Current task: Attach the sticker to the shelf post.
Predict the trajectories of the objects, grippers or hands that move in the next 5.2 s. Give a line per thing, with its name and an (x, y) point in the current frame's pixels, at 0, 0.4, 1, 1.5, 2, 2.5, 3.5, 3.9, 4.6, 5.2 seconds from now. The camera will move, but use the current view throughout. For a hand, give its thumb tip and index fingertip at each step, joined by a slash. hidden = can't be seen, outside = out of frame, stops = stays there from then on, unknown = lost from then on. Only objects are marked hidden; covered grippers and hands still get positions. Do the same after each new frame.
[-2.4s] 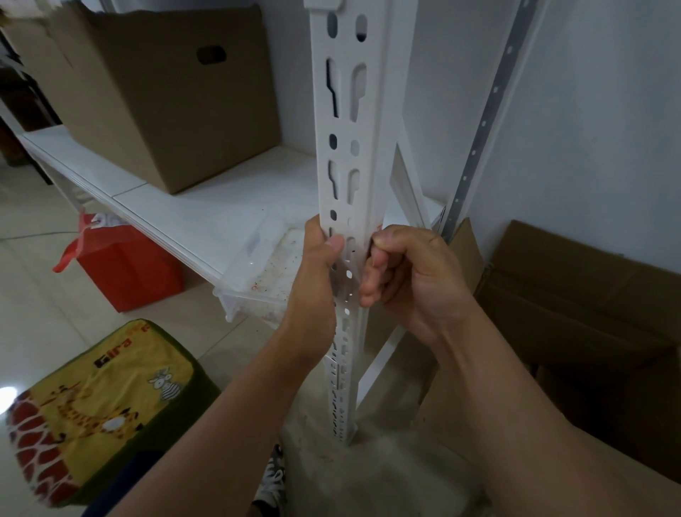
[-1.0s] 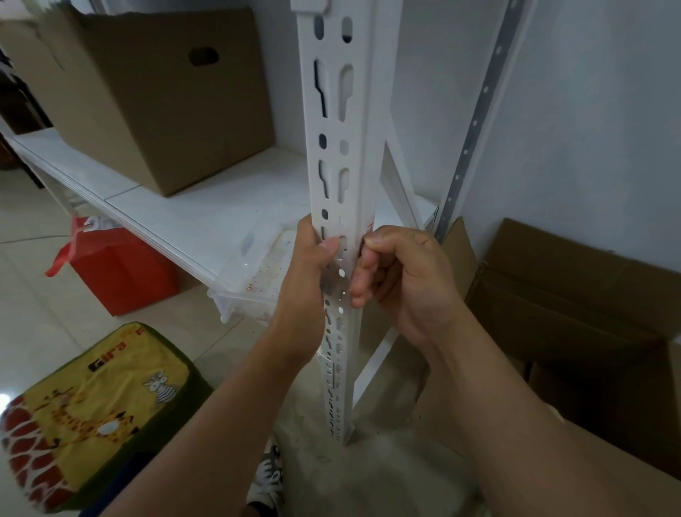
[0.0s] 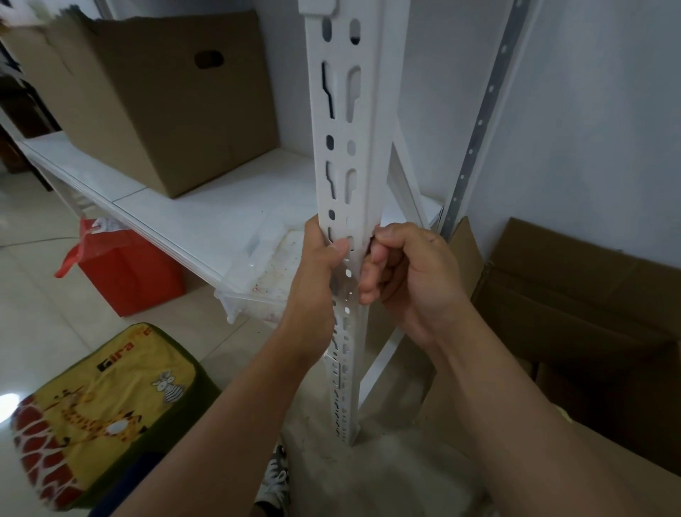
small red and white sticker: (376, 228) (377, 229) (374, 232) (375, 232) (374, 231) (373, 230) (391, 247) (413, 255) (392, 247) (375, 239)
left hand: (344, 238)/(364, 225) (344, 239)/(368, 227) (344, 242)/(362, 226) (338, 241)/(360, 228) (339, 242)/(361, 226) (337, 240)/(357, 221) (379, 259)/(382, 246) (415, 257)/(420, 241) (425, 267)/(428, 263) (344, 242)/(367, 267)
right hand: (372, 235)/(373, 264) (371, 236)/(372, 265) (371, 244)/(370, 272) (381, 238)/(364, 256) (374, 235)/(361, 252) (381, 229)/(365, 255) (400, 253)/(387, 262) (416, 250)/(405, 260) (426, 258)/(419, 261) (408, 248)/(394, 264)

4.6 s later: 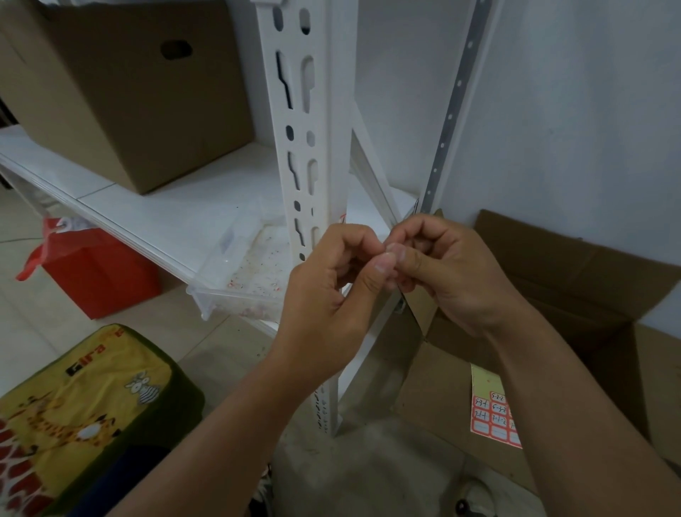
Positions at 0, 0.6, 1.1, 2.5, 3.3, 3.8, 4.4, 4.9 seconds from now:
small red and white sticker: (356, 235) (338, 228) (339, 224) (340, 221) (338, 227) (368, 233) (342, 224) (342, 221)
left hand: (388, 255)/(390, 251) (308, 232)/(331, 256) (269, 227)/(270, 253) (279, 257)/(269, 246) (287, 229)/(291, 218) (357, 232)/(371, 221) (265, 208)/(285, 251) (240, 200)/(259, 210)
right hand: (388, 246)/(384, 249) (370, 236)/(359, 252) (344, 234)/(333, 257) (345, 228)/(332, 251) (354, 239)/(354, 257) (366, 236)/(370, 250) (352, 234)/(348, 262) (339, 231)/(333, 260)

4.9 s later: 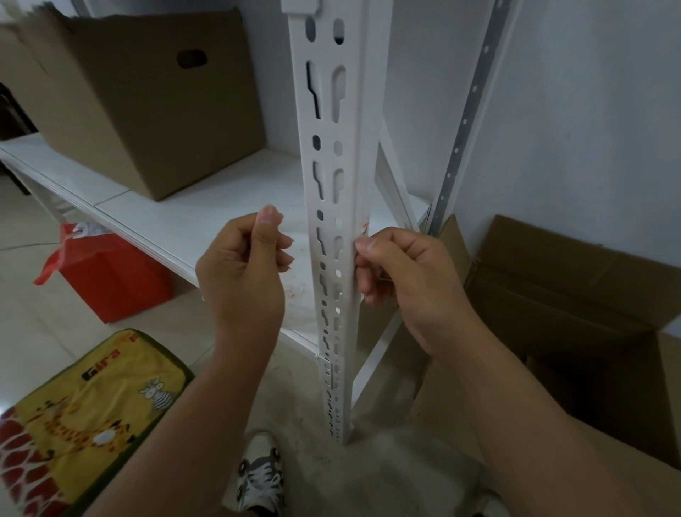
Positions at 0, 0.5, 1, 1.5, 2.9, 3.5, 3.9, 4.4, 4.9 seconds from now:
left hand: (262, 209)/(281, 219) (262, 217)/(273, 246) (290, 242)/(300, 269) (289, 252)/(299, 264) (294, 249)/(294, 269) (297, 262)/(293, 276) (296, 257)/(290, 267) (296, 245)/(284, 230) (292, 220)/(326, 252)
right hand: (361, 240)/(355, 270) (362, 241)/(356, 270) (364, 241)/(356, 263) (367, 230)/(361, 254) (362, 245)/(357, 247) (363, 242)/(354, 249) (364, 242)/(357, 251) stops

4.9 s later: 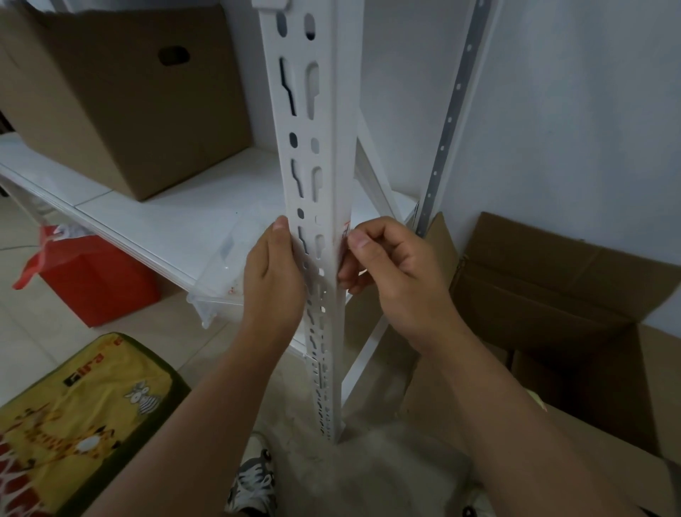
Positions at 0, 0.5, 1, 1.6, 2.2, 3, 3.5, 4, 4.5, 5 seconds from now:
left hand: (274, 219)/(309, 251) (282, 219)/(338, 244) (281, 222)/(342, 249) (283, 225)/(343, 243) (283, 224)/(343, 243) (283, 226)/(343, 245) (283, 225)/(342, 250) stops

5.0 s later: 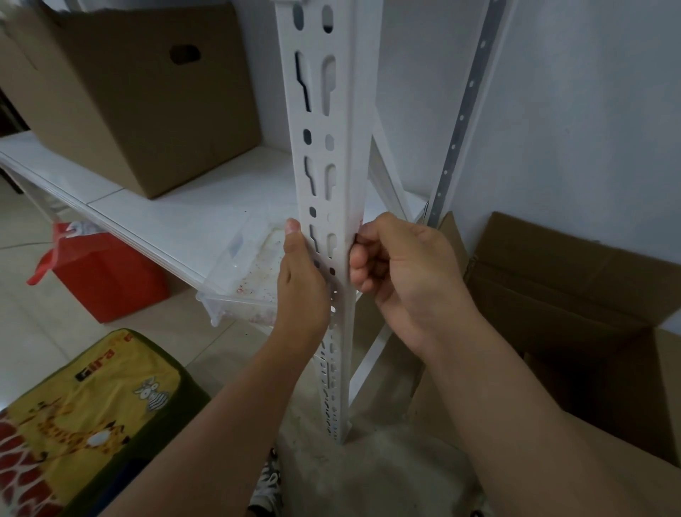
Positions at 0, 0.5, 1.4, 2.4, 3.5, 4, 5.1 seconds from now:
small red and white sticker: (360, 227) (358, 227) (386, 248) (358, 233) stops
left hand: (295, 224)/(350, 249) (295, 221)/(348, 255) (379, 253)/(380, 224) (307, 232)/(332, 270) (278, 225)/(266, 213) (309, 228)/(348, 250) (307, 224)/(348, 249)
right hand: (355, 233)/(345, 244) (361, 228)/(346, 250) (392, 250)/(386, 252) (379, 243)/(370, 268) (360, 240)/(353, 250) stops

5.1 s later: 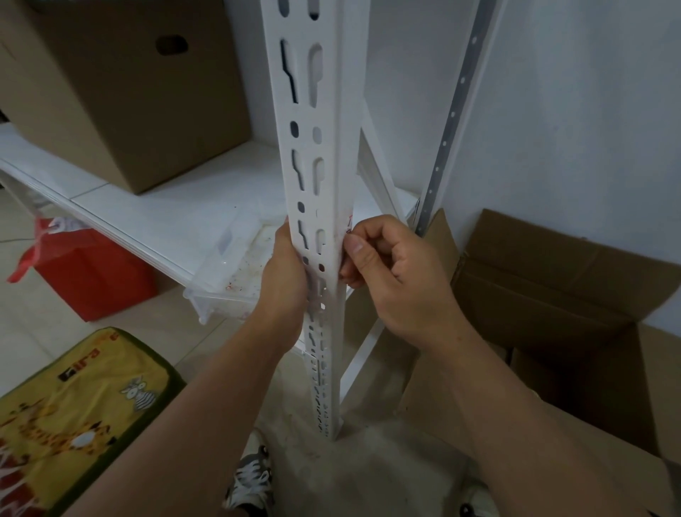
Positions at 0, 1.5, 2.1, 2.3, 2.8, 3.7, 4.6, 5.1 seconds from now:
small red and white sticker: (349, 226) (349, 226) (349, 224) (351, 224) (352, 224) (382, 265) (352, 226) (352, 226)
left hand: (296, 220)/(338, 245) (286, 224)/(329, 239) (288, 225)/(333, 242) (288, 225)/(334, 239) (290, 225)/(331, 234) (386, 269)/(388, 247) (413, 282)/(429, 288) (370, 277)/(386, 320)
right hand: (350, 240)/(343, 246) (350, 235)/(350, 230) (352, 231)/(349, 238) (354, 228)/(349, 237) (360, 227)/(349, 226) (398, 263)/(373, 272) (430, 287)/(423, 287) (429, 285)/(405, 289)

